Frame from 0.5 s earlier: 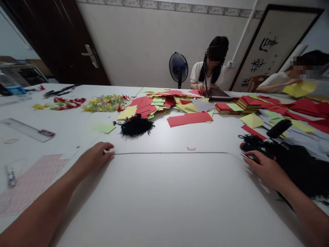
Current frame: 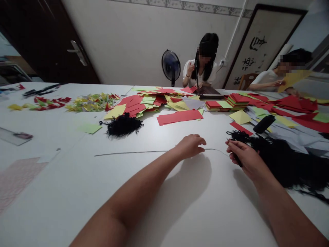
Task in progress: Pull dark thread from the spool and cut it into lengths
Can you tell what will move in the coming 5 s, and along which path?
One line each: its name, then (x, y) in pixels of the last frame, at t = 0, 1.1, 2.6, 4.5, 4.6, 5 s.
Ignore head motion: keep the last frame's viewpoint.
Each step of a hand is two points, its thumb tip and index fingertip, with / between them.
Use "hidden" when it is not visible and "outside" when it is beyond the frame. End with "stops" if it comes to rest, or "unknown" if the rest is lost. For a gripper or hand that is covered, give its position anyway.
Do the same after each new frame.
dark thread spool with red core: (239, 147) (239, 147) (239, 147) (256, 142) (257, 142) (207, 174)
black thread snips: (236, 157) (226, 152) (217, 149) (278, 136) (278, 137) (219, 162)
left hand: (201, 150)/(204, 146) (210, 147)/(212, 149) (210, 147)/(211, 149) (252, 166)/(249, 151) (243, 160)/(247, 165) (174, 179)/(171, 188)
right hand: (226, 143)/(225, 144) (224, 155)/(221, 151) (219, 150)/(217, 154) (254, 135)/(248, 134) (257, 132)/(245, 132) (204, 159)/(196, 150)

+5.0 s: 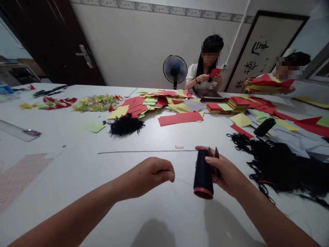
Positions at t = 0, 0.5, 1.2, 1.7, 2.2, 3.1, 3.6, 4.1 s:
dark thread spool with red core: (204, 174) (178, 189) (180, 192) (180, 192) (198, 170) (211, 167) (216, 162) (229, 153)
black thread snips: (216, 162) (190, 172) (223, 140) (221, 144) stops
length of dark thread: (184, 182) (142, 193) (142, 195) (138, 198) (149, 179) (159, 160) stops
left hand: (172, 177)/(169, 186) (120, 188)/(108, 199) (115, 188)/(107, 200) (105, 192)/(101, 204) (101, 183)/(97, 194) (108, 156)/(102, 161) stops
right hand: (201, 159)/(195, 150) (180, 181)/(184, 174) (222, 140)/(222, 139) (185, 199)/(172, 182) (192, 178)/(193, 168) (198, 159)/(204, 156) (207, 151)/(215, 151) (222, 142)/(233, 142)

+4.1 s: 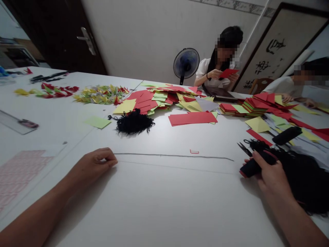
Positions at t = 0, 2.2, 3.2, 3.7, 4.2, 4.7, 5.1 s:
length of dark thread: (177, 167) (184, 167) (171, 167) (170, 164) stops
left hand: (119, 160)/(112, 167) (111, 157)/(111, 159) (120, 188)/(120, 165) (120, 181)/(116, 160) (117, 182)/(114, 161) stops

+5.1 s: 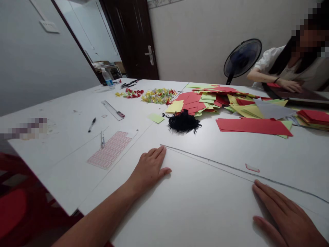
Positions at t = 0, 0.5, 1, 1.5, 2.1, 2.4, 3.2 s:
length of dark thread: (218, 169) (222, 171) (227, 172) (223, 167) stops
right hand: (257, 215)/(254, 186) (303, 212)/(296, 191) outside outside outside/(327, 201) outside outside

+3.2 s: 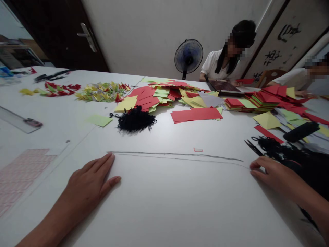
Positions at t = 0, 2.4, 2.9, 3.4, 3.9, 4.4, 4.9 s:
black thread snips: (254, 148) (254, 148) (254, 148) (254, 148) (254, 148) (255, 146) (296, 166)
length of dark thread: (177, 158) (181, 160) (182, 160) (184, 159) (180, 158) (185, 159) (185, 159)
left hand: (119, 174)/(113, 157) (119, 175)/(116, 157) (120, 175)/(115, 157) (118, 173)/(115, 156) (117, 173)/(116, 156) (138, 165)/(139, 154) (234, 163)/(234, 156)

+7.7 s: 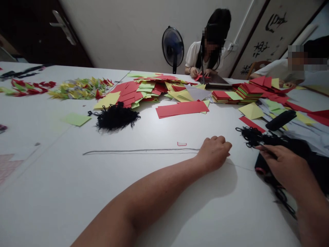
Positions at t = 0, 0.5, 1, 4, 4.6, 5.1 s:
dark thread spool with red core: (264, 164) (264, 164) hidden (244, 155) hidden hidden
black thread snips: (267, 151) hidden hidden (235, 164) hidden hidden
length of dark thread: (243, 167) (246, 168) (245, 162) (167, 164) (150, 165) (151, 167)
left hand: (227, 154)/(226, 151) (230, 161)/(228, 164) (211, 164)/(219, 165) (85, 160)/(94, 162) (73, 165)/(87, 162) (102, 209)/(101, 177)

